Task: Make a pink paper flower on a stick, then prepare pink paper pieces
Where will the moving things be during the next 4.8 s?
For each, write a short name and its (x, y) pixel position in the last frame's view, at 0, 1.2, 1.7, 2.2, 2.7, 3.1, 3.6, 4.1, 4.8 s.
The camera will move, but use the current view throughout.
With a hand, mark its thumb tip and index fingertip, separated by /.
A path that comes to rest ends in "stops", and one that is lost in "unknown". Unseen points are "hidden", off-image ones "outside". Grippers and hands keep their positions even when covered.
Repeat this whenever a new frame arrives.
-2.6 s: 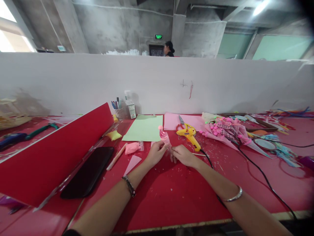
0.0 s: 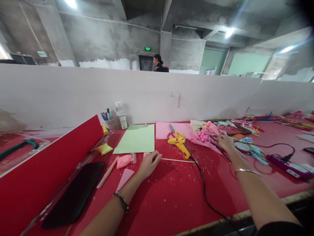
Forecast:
yellow hot glue gun: (180, 144) (180, 144) (187, 144) (205, 152) stops
small bag of pink clay: (126, 160) (126, 160) (126, 160) (126, 160) (126, 160) (126, 160) (131, 162) (136, 163) (138, 168)
left hand: (161, 155)/(158, 161) (162, 158)/(162, 158) (154, 161)/(155, 165) (126, 164)/(128, 160) (144, 191)/(141, 196) (130, 180)/(138, 182) (137, 167)/(134, 160) (145, 167)/(141, 160) (148, 174)/(142, 166)
right hand: (218, 135)/(216, 139) (195, 144)/(194, 141) (193, 151)/(191, 146) (213, 157)/(212, 149) (140, 206)/(135, 197) (137, 185)/(134, 186) (144, 153)/(143, 153) (137, 161)/(135, 160) (141, 168)/(134, 170)

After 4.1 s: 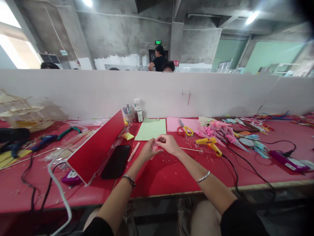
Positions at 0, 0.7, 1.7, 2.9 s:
small bag of pink clay: (156, 146) (158, 147) (145, 159) (147, 161)
left hand: (161, 149)/(158, 144) (165, 152)/(161, 146) (150, 162)/(148, 154) (151, 162)/(150, 155)
right hand: (157, 143)/(156, 143) (161, 147)/(156, 148) (209, 187)/(197, 168) (209, 194)/(200, 174)

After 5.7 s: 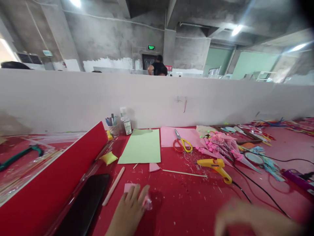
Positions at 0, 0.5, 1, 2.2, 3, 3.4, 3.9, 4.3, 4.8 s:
scissors with yellow and red handles: (182, 142) (182, 142) (178, 140) (166, 173) (189, 194) stops
small bag of pink clay: (146, 201) hidden hidden (141, 177) stops
right hand: (195, 182)/(191, 174) (161, 136)/(162, 136) (171, 133)/(173, 133) (153, 166)/(153, 161) (210, 175)/(212, 175) (217, 172)/(220, 173) unknown

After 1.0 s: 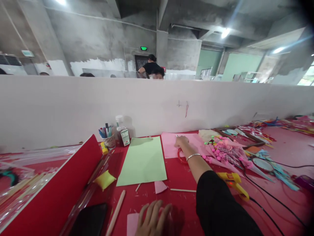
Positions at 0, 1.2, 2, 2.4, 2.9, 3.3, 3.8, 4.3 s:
yellow hot glue gun: (233, 180) (233, 180) (233, 180) (228, 177) (235, 178) (243, 179) stops
scissors with yellow and red handles: (182, 148) (180, 198) (206, 218) stops
pink paper sheet: (177, 146) (177, 146) (177, 146) (177, 146) (177, 146) (177, 146) (183, 145) (179, 134)
left hand: (171, 234)/(169, 205) outside (149, 234)/(156, 208) (143, 231)/(148, 207) (144, 231)/(147, 206) (146, 228)/(159, 208) (146, 230)/(160, 209) (147, 231)/(158, 209)
right hand: (174, 142)/(176, 141) (165, 194)/(162, 186) (230, 195)/(230, 193) (233, 186)/(234, 187) unknown

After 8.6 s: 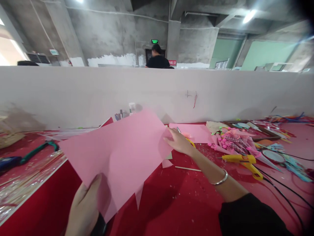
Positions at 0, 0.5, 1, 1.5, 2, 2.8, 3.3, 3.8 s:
pink paper sheet: (120, 156) (125, 156) (138, 145) (174, 126) (183, 133) (186, 134) stops
left hand: (105, 174)/(106, 171) (104, 173)/(104, 170) (118, 163)/(120, 159) (156, 132)/(159, 129) (173, 142)/(175, 139) (167, 135)/(172, 139) (173, 141)/(172, 136) (173, 141)/(171, 137)
right hand: (165, 138)/(166, 128) (171, 138)/(168, 131) (178, 131)/(181, 135) (194, 123)/(195, 126) (201, 127)/(200, 129) (171, 148)/(173, 143) (175, 140)/(172, 141) (174, 141)/(173, 142)

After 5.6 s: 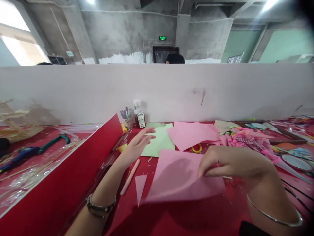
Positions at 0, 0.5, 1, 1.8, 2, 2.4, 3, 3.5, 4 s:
pink paper sheet: (182, 177) (187, 197) (185, 189) (173, 209) (161, 185) (157, 157) (170, 165) (172, 166) (172, 167)
left hand: (152, 135)/(156, 129) (153, 189)/(163, 183) (154, 178)/(152, 160) (166, 190)/(167, 171) (154, 168)/(151, 173) (153, 167)/(155, 160) (158, 178)/(162, 173) (157, 178)/(161, 197) (160, 187)/(163, 191)
right hand: (207, 176)/(198, 183) (204, 182)/(203, 185) (191, 165)/(190, 167) (180, 175)/(180, 178) (188, 159)/(190, 142) (178, 171)/(182, 145) (178, 174)/(177, 170) (180, 173)/(179, 171) (178, 174)/(179, 167)

